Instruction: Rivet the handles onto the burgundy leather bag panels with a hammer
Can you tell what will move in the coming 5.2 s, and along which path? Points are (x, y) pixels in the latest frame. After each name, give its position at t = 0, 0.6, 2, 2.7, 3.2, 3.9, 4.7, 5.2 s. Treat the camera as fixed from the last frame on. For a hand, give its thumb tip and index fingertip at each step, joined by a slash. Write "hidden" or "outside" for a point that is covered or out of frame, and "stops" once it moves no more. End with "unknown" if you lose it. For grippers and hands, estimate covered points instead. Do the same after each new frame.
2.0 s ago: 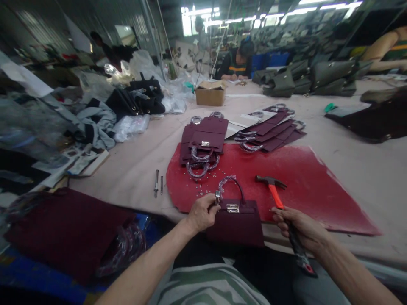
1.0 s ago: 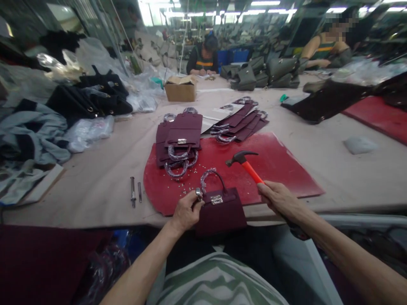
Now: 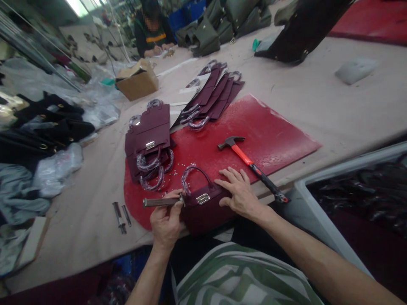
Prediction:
claw hammer with orange and black handle: (250, 165) (250, 165) (250, 165) (257, 172) (251, 167) (245, 160) stops
two-pronged metal punch: (163, 202) (206, 196) (209, 189) (215, 184) (219, 181) (217, 182) (141, 202) (149, 207)
left hand: (183, 200)/(183, 196) (215, 194)/(217, 189) (216, 190)/(219, 185) (218, 190)/(220, 186) (219, 190)/(221, 188) (218, 190)/(220, 187) (149, 206)/(148, 215) (189, 205)/(188, 203)
right hand: (221, 199)/(215, 181) (222, 198)/(215, 181) (223, 198)/(215, 181) (247, 166)/(252, 171) unknown

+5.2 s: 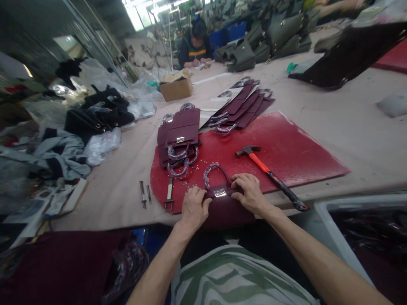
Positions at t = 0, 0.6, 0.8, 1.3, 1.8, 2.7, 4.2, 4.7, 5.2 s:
burgundy leather bag panel with handles and clasp: (224, 208) (220, 204) (219, 204) (217, 203) (215, 202) (216, 204) stops
flat metal punch: (143, 194) (143, 194) (143, 194) (143, 194) (143, 194) (140, 191) (175, 188) (174, 191) (173, 192)
left hand: (206, 198)/(206, 196) (200, 191)/(202, 191) (200, 187)/(200, 181) (218, 210)/(210, 186) (218, 208)/(210, 187) (144, 193)/(140, 195) (184, 190)/(181, 188) stops
right hand: (235, 193)/(232, 189) (235, 184)/(234, 185) (233, 184)/(229, 178) (218, 201)/(223, 177) (222, 201)/(218, 187) (220, 198)/(219, 185) (221, 202)/(219, 185) stops

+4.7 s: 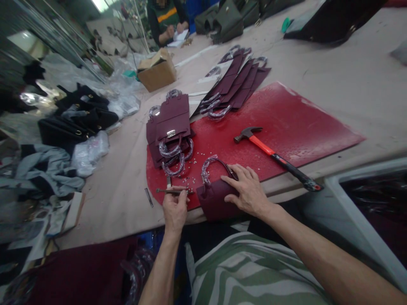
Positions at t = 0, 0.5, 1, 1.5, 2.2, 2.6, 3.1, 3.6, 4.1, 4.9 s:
claw hammer with orange and black handle: (273, 155) (273, 155) (273, 155) (273, 155) (273, 155) (273, 155) (273, 155) (274, 157) (287, 156) (275, 165)
burgundy leather bag panel with handles and clasp: (220, 199) (220, 200) (219, 199) (219, 199) (222, 199) (223, 199) (225, 199) (232, 200) stops
flat metal punch: (174, 191) (173, 192) (175, 196) (194, 195) (204, 195) (209, 194) (211, 187) (213, 187) (214, 184) (213, 189)
left hand: (185, 189)/(183, 188) (184, 190)/(183, 190) (188, 192)/(183, 189) (205, 193)/(204, 187) (213, 192)/(214, 187) (216, 192)/(217, 186) (217, 191)/(219, 185) (219, 191)/(220, 186) stops
right hand: (226, 195)/(222, 177) (226, 196)/(222, 177) (225, 195)/(222, 177) (224, 195)/(221, 178) (225, 194)/(222, 177) (225, 195)/(222, 177) (225, 195)/(222, 177) (265, 162)/(263, 154) (264, 160)/(270, 172) (264, 161)/(270, 172)

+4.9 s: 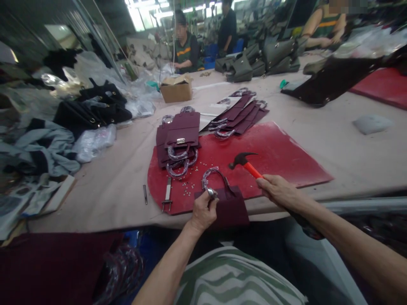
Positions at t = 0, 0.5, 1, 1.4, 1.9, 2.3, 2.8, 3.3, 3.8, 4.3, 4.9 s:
claw hammer with orange and black handle: (265, 184) (263, 184) (263, 184) (263, 184) (262, 183) (267, 182) (262, 196) (261, 180) stops
burgundy leather bag panel with handles and clasp: (226, 208) (221, 210) (221, 208) (222, 209) (227, 208) (227, 208) (227, 208) (227, 208) (218, 209) stops
flat metal punch: (211, 194) (209, 197) (207, 196) (210, 193) (217, 192) (220, 191) (221, 190) (220, 192) (194, 185) (160, 191) (126, 197)
left hand: (214, 199)/(217, 196) (214, 198)/(217, 194) (216, 197)/(218, 193) (217, 196)/(220, 193) (219, 197)/(222, 195) (219, 197)/(223, 196) (220, 198)/(223, 196) (220, 197)/(223, 195) (204, 189)/(203, 186) unknown
right hand: (257, 178)/(260, 188) (221, 204)/(219, 187) (222, 203)/(218, 188) (222, 203)/(218, 188) (258, 180)/(259, 180) (257, 171)/(259, 181) (261, 191)/(270, 200) (250, 178)/(250, 173) (223, 205)/(218, 186) (223, 203)/(218, 186) (223, 200)/(218, 186)

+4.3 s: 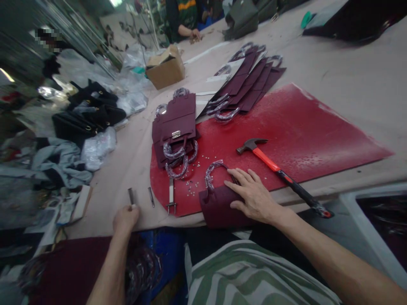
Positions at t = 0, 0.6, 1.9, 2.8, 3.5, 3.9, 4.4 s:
claw hammer with orange and black handle: (278, 171) (278, 171) (278, 171) (278, 171) (284, 183) (292, 207) (291, 198)
burgundy leather bag panel with handles and clasp: (225, 207) (228, 207) (227, 208) (232, 208) (238, 209) stops
flat metal punch: (163, 195) (135, 201) stops
thin metal rod punch: (151, 197) (151, 197) (186, 194) (218, 193) (223, 191) stops
right hand: (234, 202)/(226, 183) (233, 198)/(226, 182) (231, 203)/(225, 183) (232, 203)/(226, 184) (273, 181)/(276, 180) (280, 208)/(294, 217) (277, 201)/(290, 212)

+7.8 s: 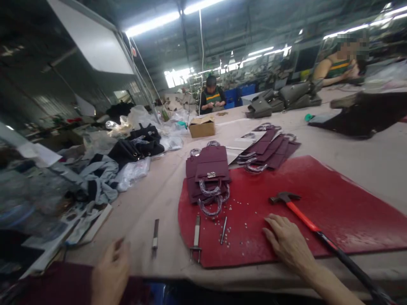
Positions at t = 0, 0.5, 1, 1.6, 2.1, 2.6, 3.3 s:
burgundy leather bag panel with handles and clasp: (212, 164) (214, 164) (212, 158) (228, 161) (185, 303) (273, 286) (272, 269)
left hand: (140, 234)/(140, 233) (204, 188)/(202, 189) (199, 166)/(198, 169) (165, 124)/(155, 130) unknown
right hand: (266, 227)/(263, 220) (268, 226)/(263, 219) (269, 226)/(264, 220) (275, 215)/(275, 202) unknown

